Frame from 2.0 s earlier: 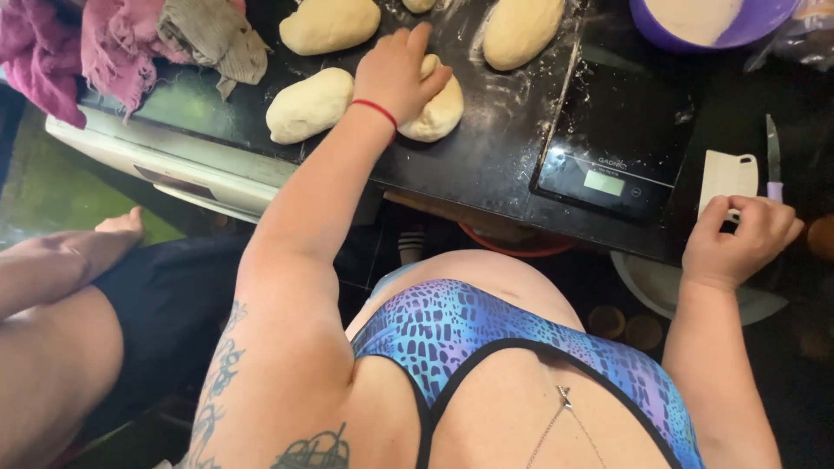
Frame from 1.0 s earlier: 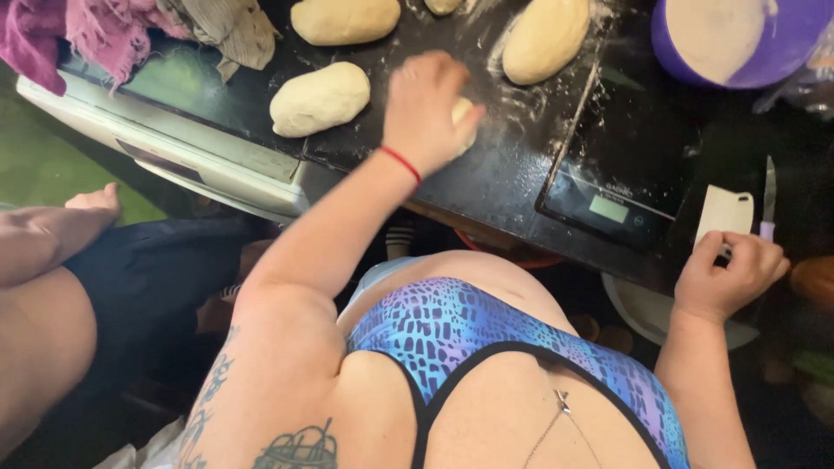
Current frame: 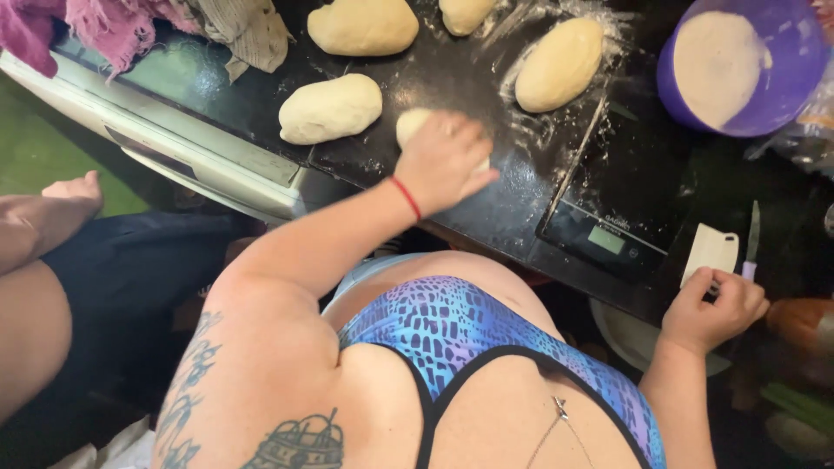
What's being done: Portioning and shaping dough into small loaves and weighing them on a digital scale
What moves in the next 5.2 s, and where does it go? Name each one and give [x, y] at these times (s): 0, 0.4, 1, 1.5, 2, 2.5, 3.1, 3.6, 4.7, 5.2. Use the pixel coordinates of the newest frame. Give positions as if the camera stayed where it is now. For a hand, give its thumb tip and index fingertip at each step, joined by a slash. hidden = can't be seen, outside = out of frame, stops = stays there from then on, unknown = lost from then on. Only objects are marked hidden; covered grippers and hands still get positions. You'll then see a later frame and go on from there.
oval dough loaf: [437, 141] [461, 93] [425, 155] [402, 165] [370, 204] [414, 201] [438, 181] [439, 156] [467, 199] [486, 176]
left hand: [500, 170]/[481, 147] [538, 77]/[506, 43] [422, 262]/[417, 186] [336, 186]/[374, 176] [331, 190]/[369, 191] [395, 171]/[405, 150] [333, 205]/[336, 175] [316, 205]/[335, 184] [405, 212]/[401, 183] [496, 199]/[483, 169]
right hand: [716, 275]/[709, 278] [719, 275]/[711, 279] [703, 244]/[709, 244] [410, 152]/[405, 126] [372, 237]/[360, 205] [426, 209]/[435, 159] [431, 166]/[442, 149] [446, 122]/[443, 132] [480, 276]/[488, 226] [653, 347]/[633, 319]

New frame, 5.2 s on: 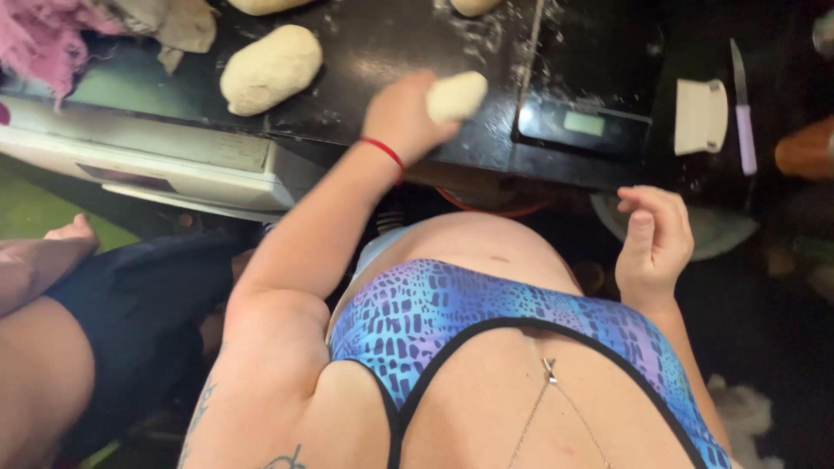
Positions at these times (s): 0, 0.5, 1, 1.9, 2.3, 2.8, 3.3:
oval dough loaf: [443, 100] [417, 90] [417, 90] [413, 56] [415, 80] [413, 93] [416, 87]
left hand: [459, 122]/[440, 95] [415, 51]/[379, 34] [370, 116]/[355, 94] [444, 46]/outside [441, 115]/[406, 44] [429, 67]/[392, 27] [426, 63]/[417, 12]
right hand: [645, 209]/[622, 193] [598, 168]/[624, 130] [595, 163]/[619, 134] [701, 115]/[714, 110] [698, 115]/[705, 114] [693, 116]/[701, 117] [689, 115]/[700, 116]

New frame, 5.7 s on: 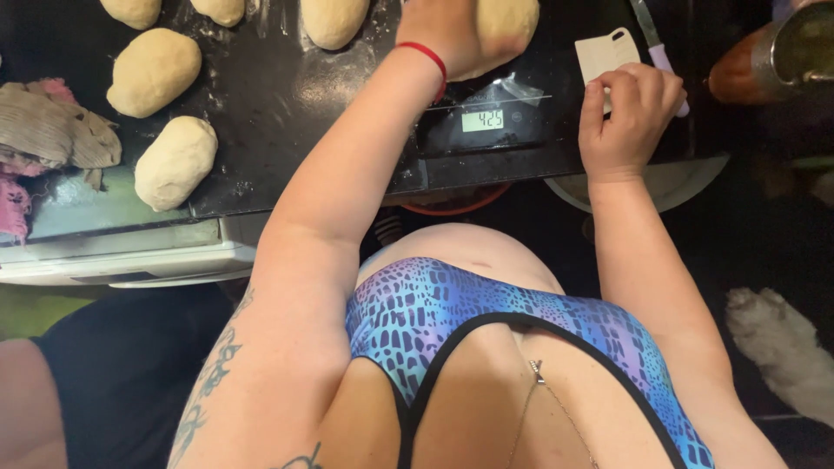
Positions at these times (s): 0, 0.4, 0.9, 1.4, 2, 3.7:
oval dough loaf: [493, 31] [489, 53] [259, 134] [264, 121] stops
long oval dough loaf: [335, 18] [335, 18] [335, 18] outside [390, 28] [492, 33]
left hand: [526, 50]/outside [516, 75]/[494, 35] [324, 119]/[288, 93] outside [384, 11]/outside [520, 97]/[516, 22]

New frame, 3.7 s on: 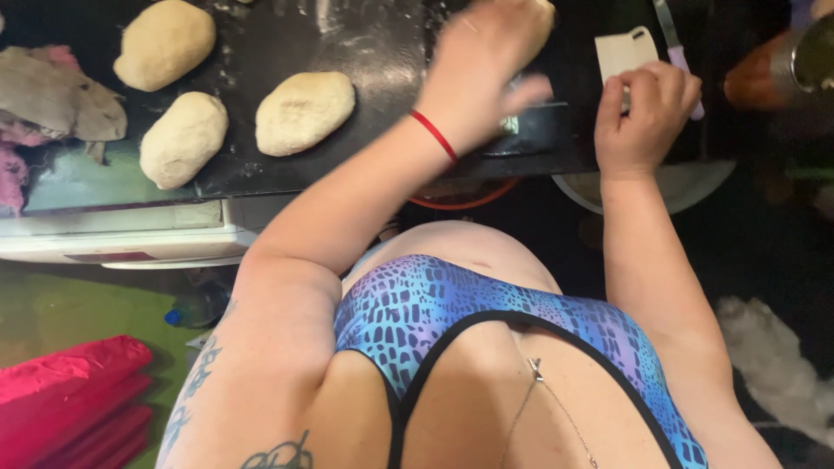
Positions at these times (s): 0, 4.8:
long oval dough loaf: [521, 26] [331, 29]
right hand: [617, 77]/[620, 86] [634, 78]/[637, 89]

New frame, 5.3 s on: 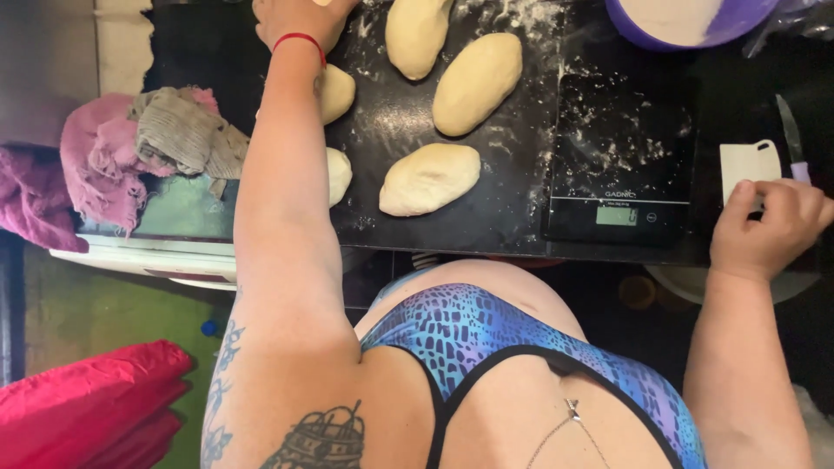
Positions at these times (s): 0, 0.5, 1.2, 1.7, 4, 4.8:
oval dough loaf: hidden [461, 66] [664, 177] stops
yellowish oval dough loaf: [328, 94] [328, 94] [328, 94] [328, 94] [315, 98] [510, 127]
right hand: [752, 180]/[750, 198] [741, 188]/[747, 199] [764, 209]/[760, 203] [763, 214]/[764, 201] [726, 190]/[734, 192] [725, 198]/[730, 201]

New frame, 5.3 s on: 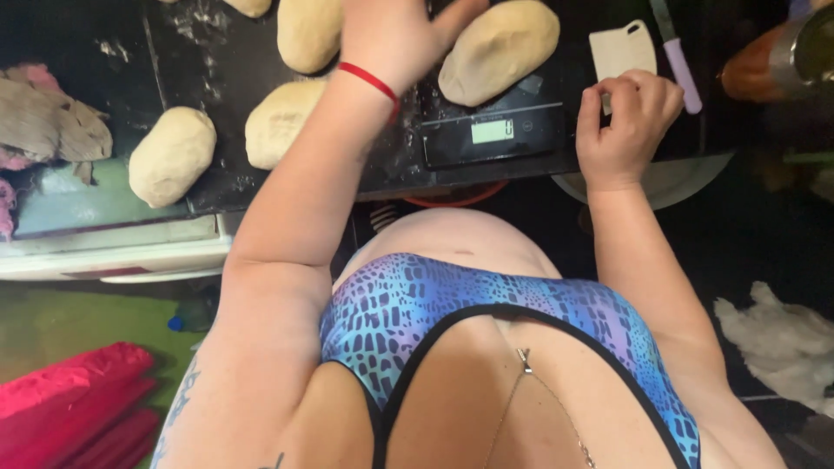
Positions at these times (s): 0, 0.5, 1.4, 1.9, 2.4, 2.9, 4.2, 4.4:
yellowish oval dough loaf: [499, 52] [499, 52] outside outside outside hidden hidden hidden
pale oval dough loaf: [172, 156] [172, 156] [172, 156] [172, 156] [172, 156] [171, 149] [450, 49] [508, 28]
left hand: outside/[440, 12] [485, 26]/[465, 12] outside unknown

